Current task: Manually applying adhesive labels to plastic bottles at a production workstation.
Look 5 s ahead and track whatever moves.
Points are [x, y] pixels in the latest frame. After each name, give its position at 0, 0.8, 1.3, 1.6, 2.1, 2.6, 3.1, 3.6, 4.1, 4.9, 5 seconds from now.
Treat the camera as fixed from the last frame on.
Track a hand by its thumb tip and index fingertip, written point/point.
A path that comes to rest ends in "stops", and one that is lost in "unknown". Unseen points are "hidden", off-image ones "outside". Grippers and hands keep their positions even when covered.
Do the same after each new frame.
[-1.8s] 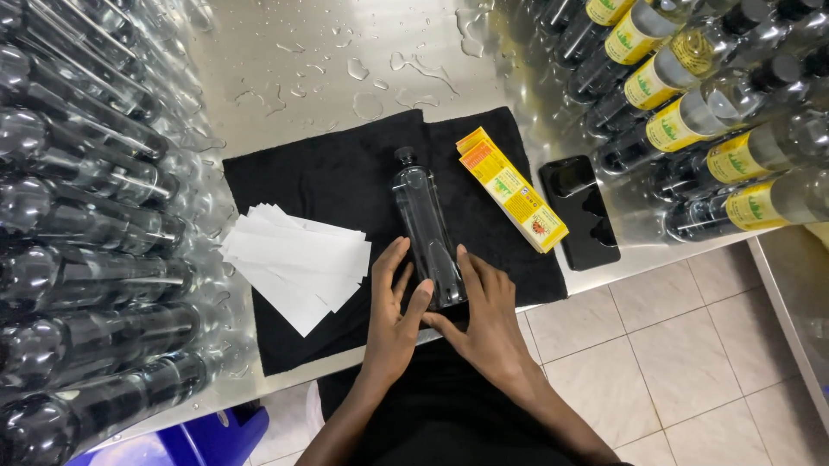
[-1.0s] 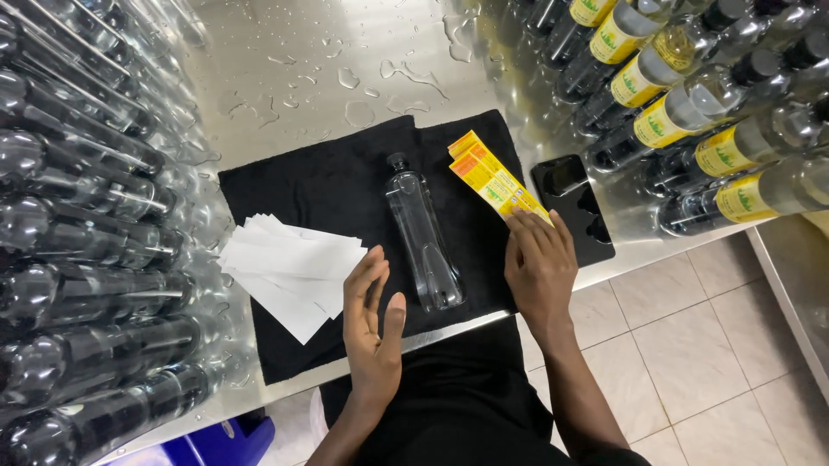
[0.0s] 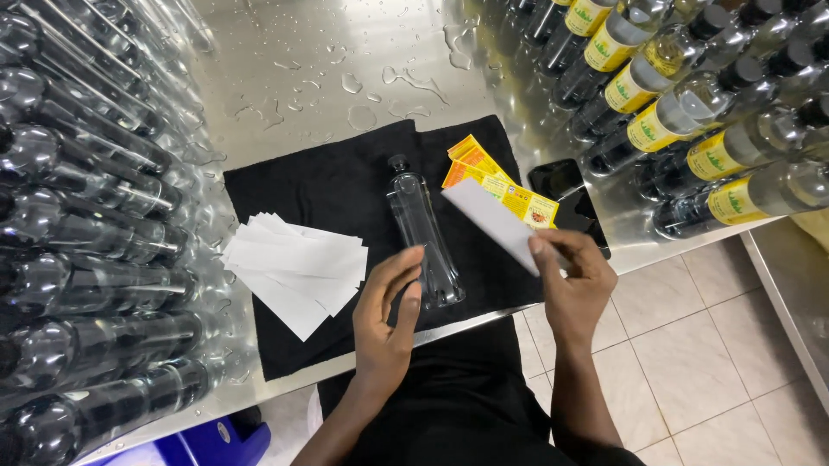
yellow adhesive label: [497, 225] [497, 287] [487, 282] [425, 296] [446, 313] [457, 306] [433, 297] [501, 260] [406, 276] [427, 255] [430, 254]
white label backing strip: [497, 225] [498, 285] [470, 275] [423, 281] [458, 322] [465, 299] [420, 310] [285, 255] [292, 253] stops
left hand: [417, 287]/[416, 252] [467, 288]/[469, 272] [433, 282]/[433, 270] [385, 264]/[380, 240] [417, 303]/[402, 274] [449, 361]/[443, 315] [402, 313]/[413, 308] [220, 246]/[221, 238] [379, 271]/[395, 256] [406, 266]/[408, 262] [405, 263]/[409, 262]
right hand: [535, 241]/[540, 235] [473, 290]/[478, 270] [524, 291]/[527, 291] [520, 353]/[504, 345] [491, 286]/[490, 279] [455, 327]/[454, 318] [429, 327]/[426, 316] [577, 270]/[588, 267] [455, 326]/[442, 325] [464, 254]/[460, 247] [457, 243]/[463, 248]

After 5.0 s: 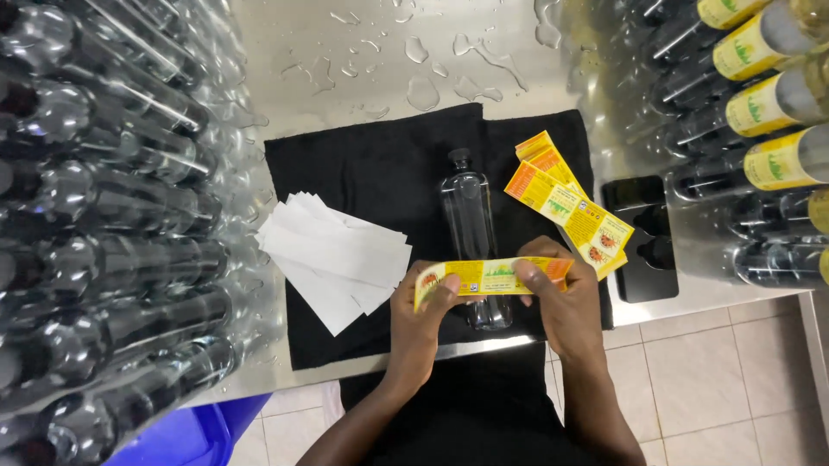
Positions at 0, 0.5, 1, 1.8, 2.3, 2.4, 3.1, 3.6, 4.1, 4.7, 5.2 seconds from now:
yellow adhesive label: [492, 277] [487, 237] [481, 225] stops
left hand: [460, 278]/[460, 272] [459, 239]/[453, 229] [454, 228]/[447, 218] stops
right hand: [519, 261]/[522, 264] [507, 225]/[514, 233] [511, 209]/[511, 214] [505, 211]/[513, 218] [509, 213]/[514, 217] [511, 212]/[515, 216] [514, 207]/[516, 214] [513, 212]/[516, 216] stops

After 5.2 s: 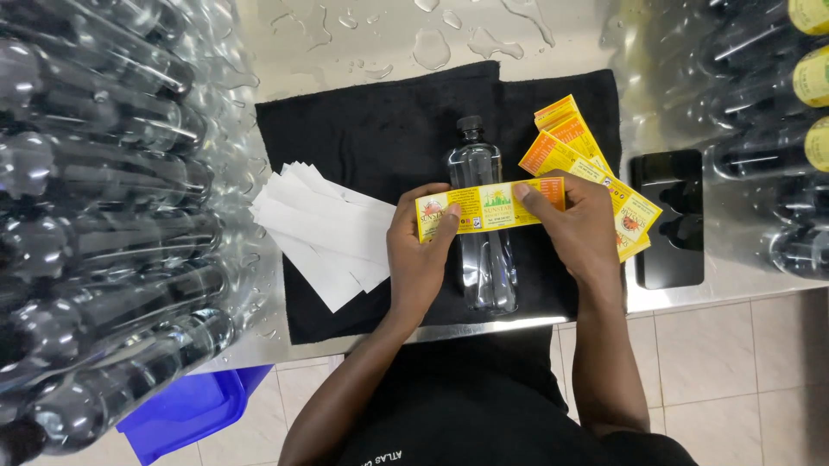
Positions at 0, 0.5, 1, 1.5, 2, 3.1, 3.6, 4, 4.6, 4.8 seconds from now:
clear plastic bottle with black cap: [482, 216] [482, 228] [546, 277] [559, 284] [487, 326] [461, 304] [462, 304] [470, 314] [468, 304] [462, 304]
yellow adhesive label: [490, 207] [481, 215] [537, 288] [543, 316] [485, 365] [468, 344] [461, 337] [462, 342] [466, 312] [467, 321]
left hand: [464, 211]/[452, 193] [463, 221]/[453, 190] [527, 339]/[508, 249] [505, 443]/[490, 356] outside/[473, 324] [454, 437]/[421, 242] [434, 406]/[417, 203] [421, 362]/[450, 194] [505, 362]/[460, 213] [462, 365]/[462, 221]
right hand: [523, 192]/[523, 199] [517, 228]/[541, 200] [493, 319]/[499, 263] [489, 290]/[514, 271] [465, 322]/[521, 285] [448, 318]/[501, 272] [458, 338]/[503, 293] [475, 423]/[476, 304] [472, 380]/[475, 306] [464, 379]/[475, 302]

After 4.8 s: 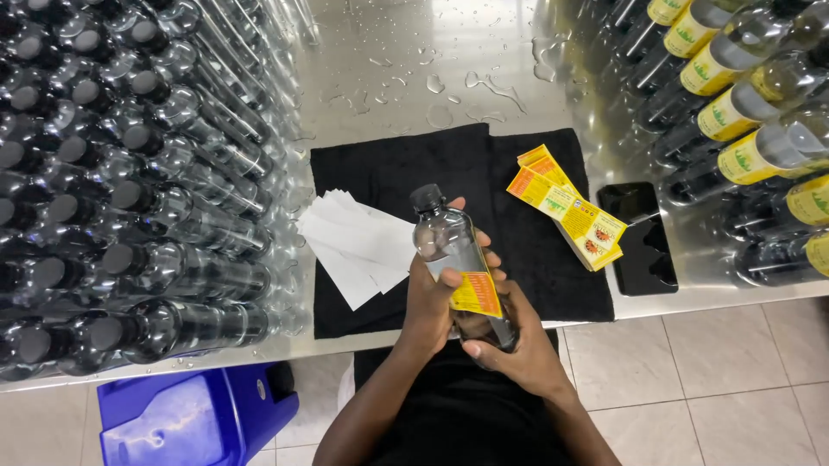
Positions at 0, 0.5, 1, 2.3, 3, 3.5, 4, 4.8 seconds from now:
clear plastic bottle with black cap: [462, 272] [474, 258] [474, 257] [619, 311] [805, 262] [792, 209] [771, 190] [771, 190]
yellow adhesive label: [466, 283] [473, 266] [474, 262] hidden [782, 264] [772, 213] [762, 193] [762, 193]
left hand: [458, 277]/[460, 204] [500, 267]/[494, 212] [497, 255]/[497, 234] [636, 376]/[598, 258] [606, 342]/[599, 274] [559, 318]/[554, 265] [423, 296]/[430, 279] [335, 343]/[336, 330]
right hand: [466, 345]/[475, 290] [466, 325]/[501, 274] [467, 322]/[511, 272] [567, 322]/[618, 293] [710, 277]/[789, 283] [718, 239]/[768, 243] [691, 220]/[726, 225] unknown

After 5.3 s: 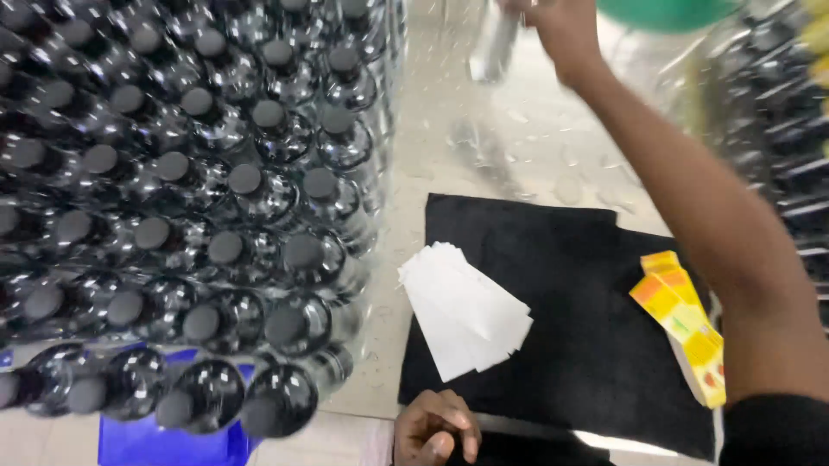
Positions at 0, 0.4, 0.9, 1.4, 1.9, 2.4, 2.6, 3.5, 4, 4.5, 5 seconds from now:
clear plastic bottle with black cap: hidden [614, 302] [608, 349] [643, 371] [639, 362] stops
yellow adhesive label: [683, 324] [683, 324] [683, 324] [683, 324] [684, 319] [691, 323] [685, 325] [691, 407] [671, 421] [643, 423] [683, 465]
white label backing strip: hidden hidden hidden hidden hidden hidden hidden [661, 386] [644, 400] [609, 381] [644, 462]
left hand: [449, 428]/[464, 415] outside [534, 436]/[533, 407] [595, 432]/[588, 378] [592, 422]/[590, 380] [594, 404]/[596, 372] [604, 400]/[604, 369] [673, 404]/[667, 380] [666, 414]/[655, 398] [625, 382]/[598, 343] [696, 461]/[687, 419]

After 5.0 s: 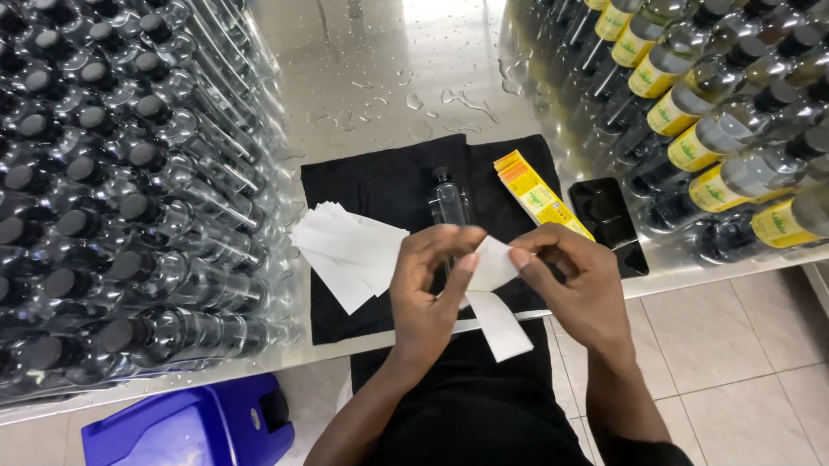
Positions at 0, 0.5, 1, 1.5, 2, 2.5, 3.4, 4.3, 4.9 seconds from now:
yellow adhesive label: [490, 282] [489, 261] [465, 263] [507, 228] [454, 258] [466, 265] [476, 253] [460, 224] [460, 221]
white label backing strip: [494, 308] [489, 285] [424, 274] [357, 241] [349, 245] stops
left hand: [469, 260]/[453, 231] [496, 328]/[483, 266] [387, 253]/[406, 256] [336, 225]/[328, 211] [420, 246]/[422, 235] [441, 261]/[440, 247] [444, 253]/[444, 254] [435, 224]/[426, 214] [436, 220]/[428, 213]
right hand: [516, 253]/[515, 253] [496, 288]/[492, 281] [495, 285]/[491, 277] [576, 252]/[572, 253] [495, 308]/[481, 304] [505, 312]/[496, 302] [500, 245]/[500, 263] [478, 218]/[484, 228] [478, 215]/[484, 226]

